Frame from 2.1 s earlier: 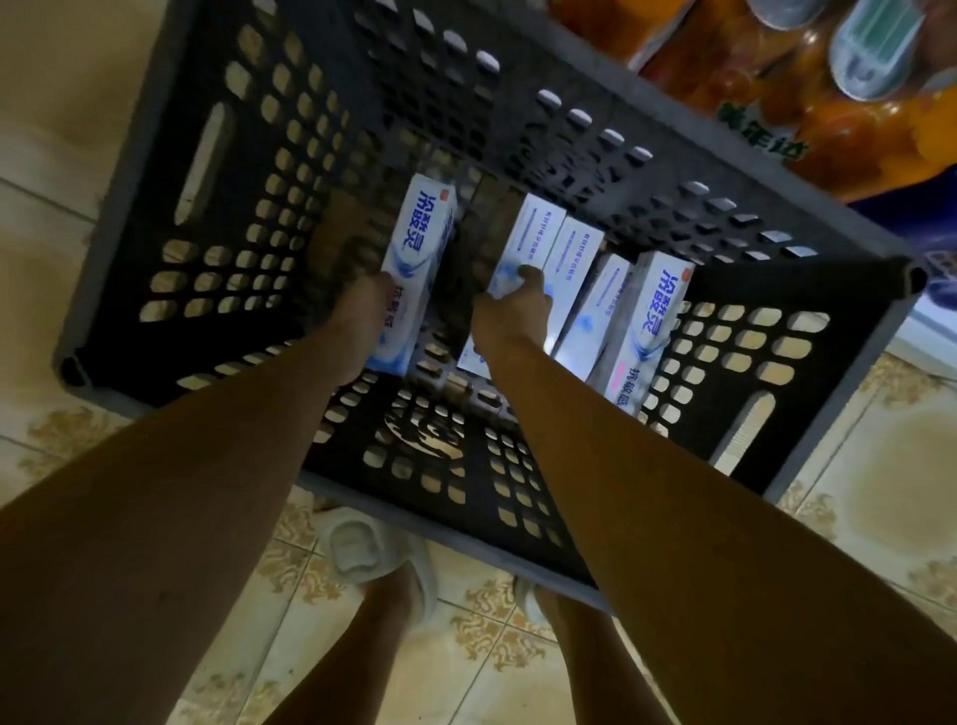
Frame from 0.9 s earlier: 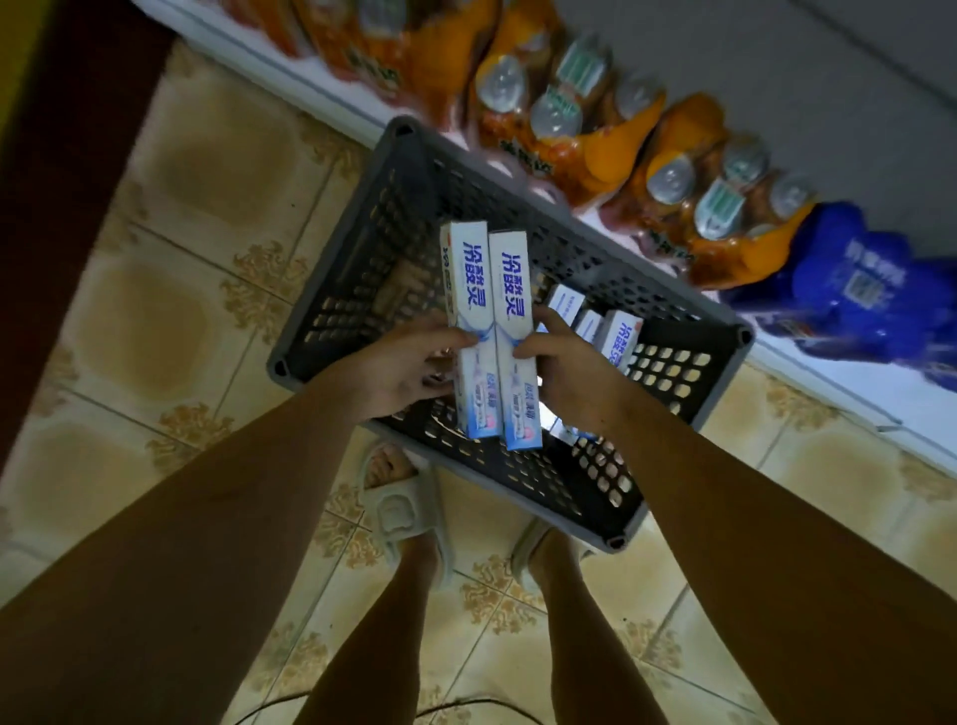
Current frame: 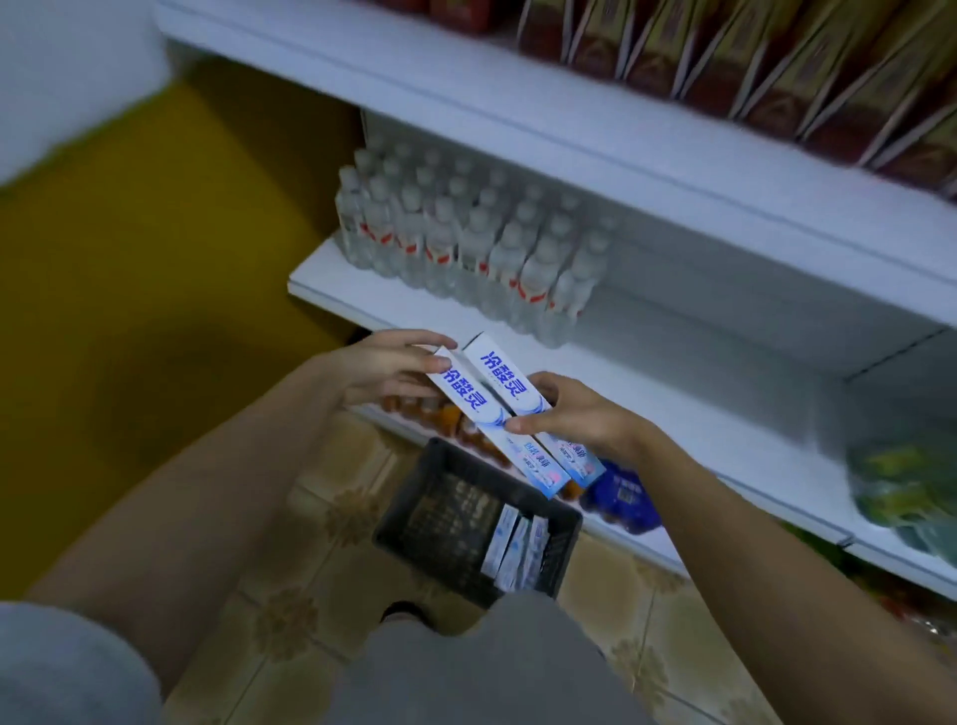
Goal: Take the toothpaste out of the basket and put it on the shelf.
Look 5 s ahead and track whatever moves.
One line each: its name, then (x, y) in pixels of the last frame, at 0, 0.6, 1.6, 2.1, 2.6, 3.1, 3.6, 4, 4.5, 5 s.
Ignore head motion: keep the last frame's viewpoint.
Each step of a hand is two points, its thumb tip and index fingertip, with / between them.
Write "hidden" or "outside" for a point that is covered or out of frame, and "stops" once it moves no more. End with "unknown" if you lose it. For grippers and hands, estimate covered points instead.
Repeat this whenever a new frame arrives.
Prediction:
white and blue toothpaste box: (498, 422) (480, 219) outside hidden outside outside outside outside outside hidden
white and blue toothpaste box: (534, 408) (646, 214) hidden hidden hidden outside outside outside outside hidden
left hand: (450, 370)/(454, 352) (428, 216)/(439, 196) unknown
right hand: (507, 424)/(513, 392) (597, 217)/(615, 191) unknown

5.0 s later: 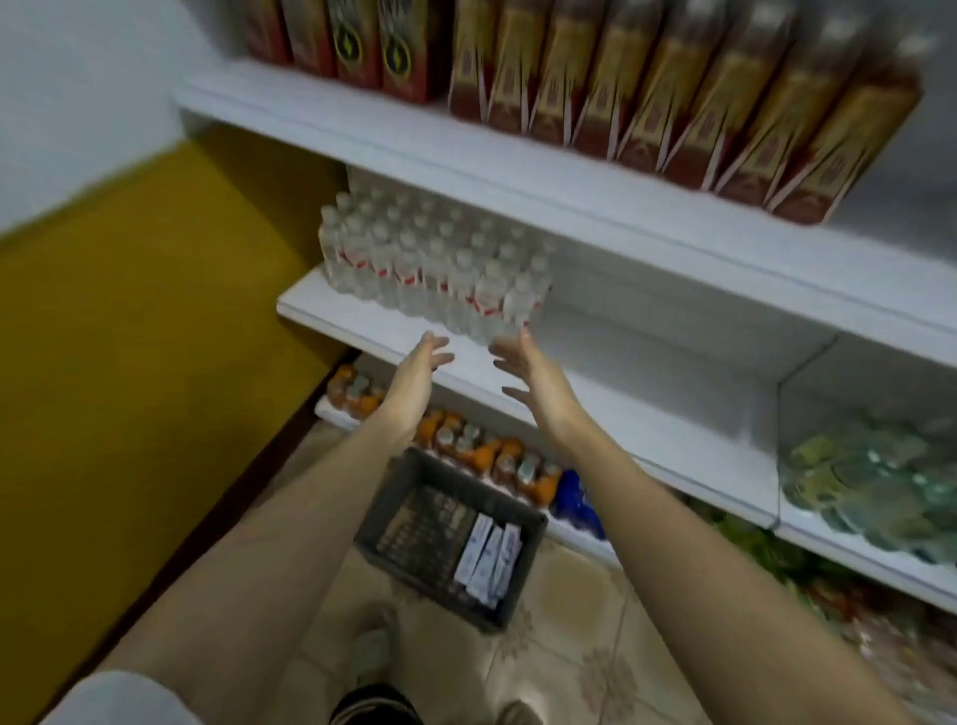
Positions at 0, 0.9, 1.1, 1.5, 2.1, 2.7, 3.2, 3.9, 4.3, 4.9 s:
white and blue toothpaste box: (507, 562) (507, 562) (507, 562) (505, 559) (467, 539) (500, 573) (489, 574) (459, 495) (469, 412) (704, 162)
white and blue toothpaste box: (474, 549) (474, 549) (474, 549) (474, 549) (474, 549) (473, 546) (445, 538) (427, 477) (432, 397) (454, 55)
left hand: (430, 332)/(453, 340) (447, 535)/(450, 538) (456, 549)/(457, 552) (465, 551)/(465, 545) (473, 534)/(473, 538) (481, 544)/(468, 537) (447, 520)/(446, 533) (434, 448)/(431, 458) (398, 330)/(412, 328) outside/(382, 14)
right hand: (522, 331)/(492, 342) (461, 566)/(456, 566) (480, 564)/(490, 559) (496, 558)/(510, 551) (460, 550)/(477, 535) (487, 560)/(498, 563) (476, 562)/(489, 560) (426, 484)/(444, 474) (435, 414)/(436, 406) (659, 109)/(657, 129)

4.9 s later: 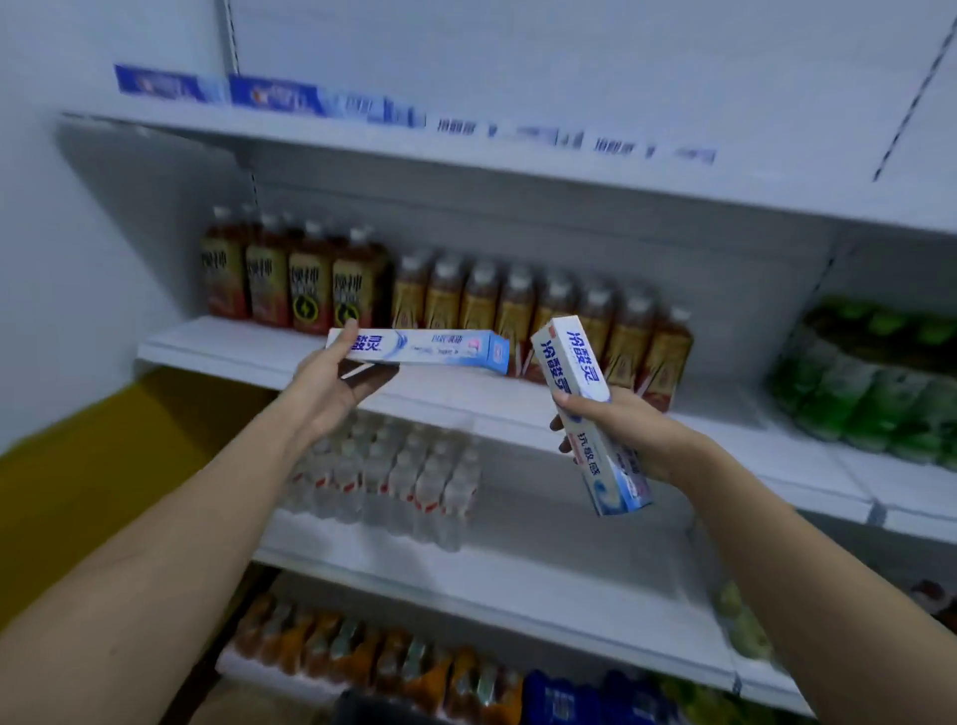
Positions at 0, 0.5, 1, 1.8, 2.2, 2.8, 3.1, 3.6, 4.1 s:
white and blue toothpaste box: (592, 416) (739, 206) (719, 98) (672, 140) (657, 151) (663, 155) (663, 155) hidden hidden
white and blue toothpaste box: (419, 348) (564, 162) (529, 57) (494, 138) (490, 140) (493, 128) (493, 128) hidden hidden
left hand: (359, 316)/(373, 331) (512, 143)/(503, 141) (496, 65)/(485, 58) (479, 138)/(474, 122) (493, 131)/(485, 114) (528, 56)/(521, 66) (525, 100)/(540, 108) (426, 440)/(436, 439) (391, 683)/(401, 710)
right hand: (560, 388)/(559, 393) (681, 178)/(684, 167) (672, 40)/(672, 86) (622, 154)/(630, 131) (614, 159)/(616, 139) (586, 78)/(583, 97) (567, 124)/(538, 133) (512, 455)/(487, 459) outside

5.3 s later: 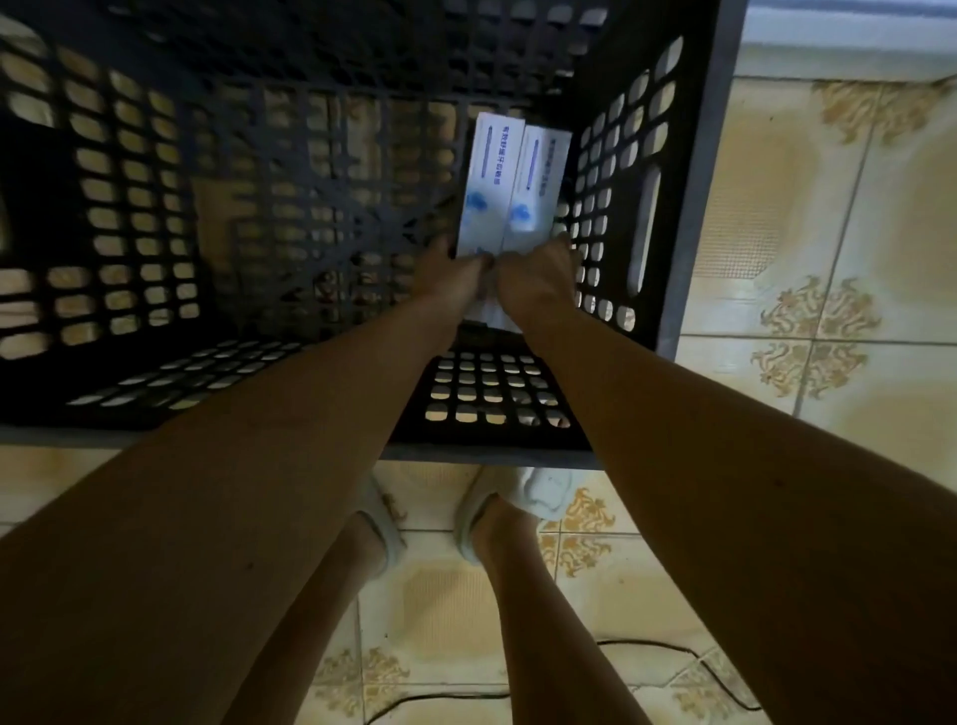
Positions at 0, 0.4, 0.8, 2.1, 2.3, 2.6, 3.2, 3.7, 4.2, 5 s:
white and blue toothpaste box: (484, 214) (437, 256) (394, 249) hidden hidden hidden hidden hidden hidden hidden
white and blue toothpaste box: (531, 218) (485, 256) (503, 260) hidden hidden hidden hidden hidden hidden hidden
left hand: (490, 260)/(471, 243) (472, 293)/(424, 267) (393, 243)/(422, 260) unknown
right hand: (504, 255)/(545, 235) (480, 259)/(501, 247) (522, 261)/(485, 276) unknown

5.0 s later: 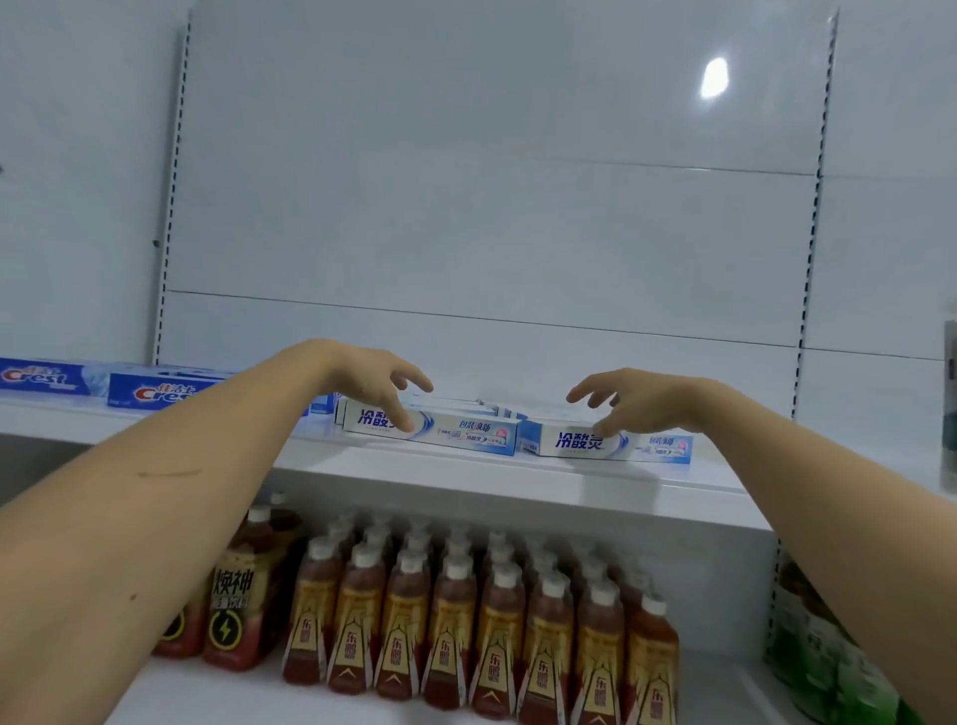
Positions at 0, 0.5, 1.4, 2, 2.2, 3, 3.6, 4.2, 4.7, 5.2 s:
blue Crest toothpaste box: (48, 378) (48, 378) (48, 378) (48, 378) (48, 378) (83, 378) (108, 377) (107, 373) (128, 373) (148, 378)
left hand: (413, 425)/(432, 388) (403, 343)/(392, 356) outside outside outside (47, 390)/(108, 350) (85, 386)/(130, 361) (89, 386)/(130, 379) (116, 389)/(142, 376) (178, 329)/(158, 353)
right hand: (596, 432)/(567, 401) (527, 392)/(520, 383) outside outside/(51, 309) (5, 248)/(79, 300) (158, 368)/(171, 362) (156, 389)/(184, 373) (181, 393)/(219, 374) (188, 386)/(231, 375) (239, 341)/(267, 356)

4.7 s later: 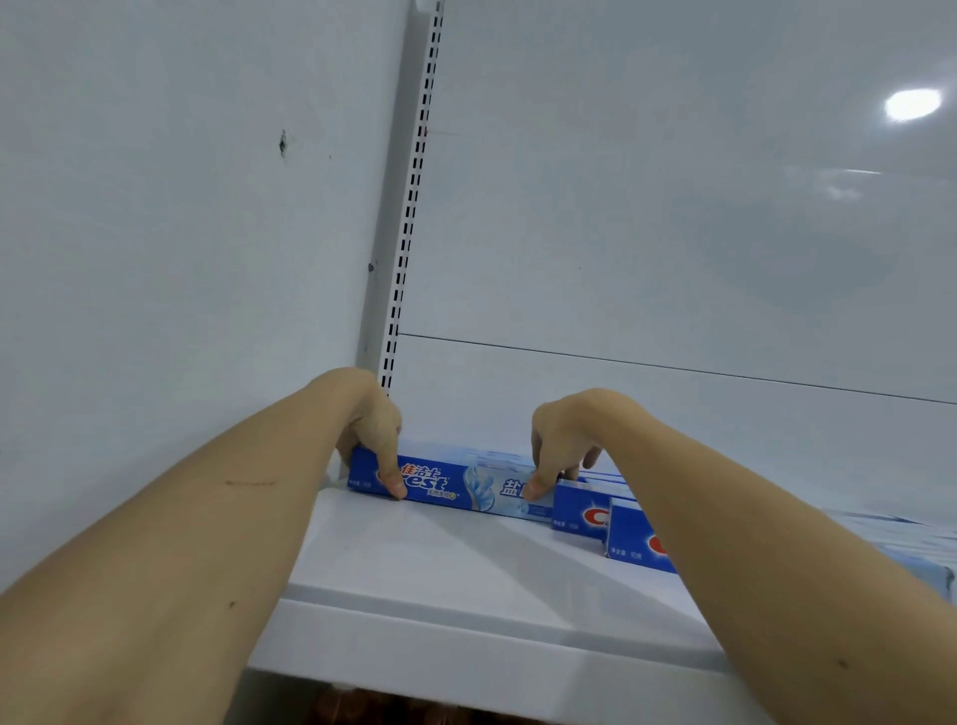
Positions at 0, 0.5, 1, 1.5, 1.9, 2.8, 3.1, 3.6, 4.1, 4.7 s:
blue Crest toothpaste box: (453, 481) (454, 481) (459, 483) (464, 484) (481, 496) stops
blue Crest toothpaste box: (748, 553) (748, 553) (748, 553) (748, 553) (748, 553) (748, 553) (803, 569) (775, 558) (739, 548) (711, 540)
left hand: (398, 496)/(389, 462) (443, 392)/(384, 422) (429, 406)/(394, 444) (416, 399)/(384, 444) (415, 382)/(381, 401) (679, 470)/(628, 495) (703, 476)/(656, 501) (673, 538)/(603, 512) (645, 538)/(594, 507) (604, 538)/(588, 476)
right hand: (522, 497)/(546, 470) (535, 414)/(559, 434) (570, 448)/(574, 455) (549, 425)/(543, 429) (558, 385)/(555, 389) (887, 510)/(892, 525) (857, 577)/(849, 529) (819, 574)/(822, 528) (836, 557)/(810, 529) (771, 468)/(762, 488)

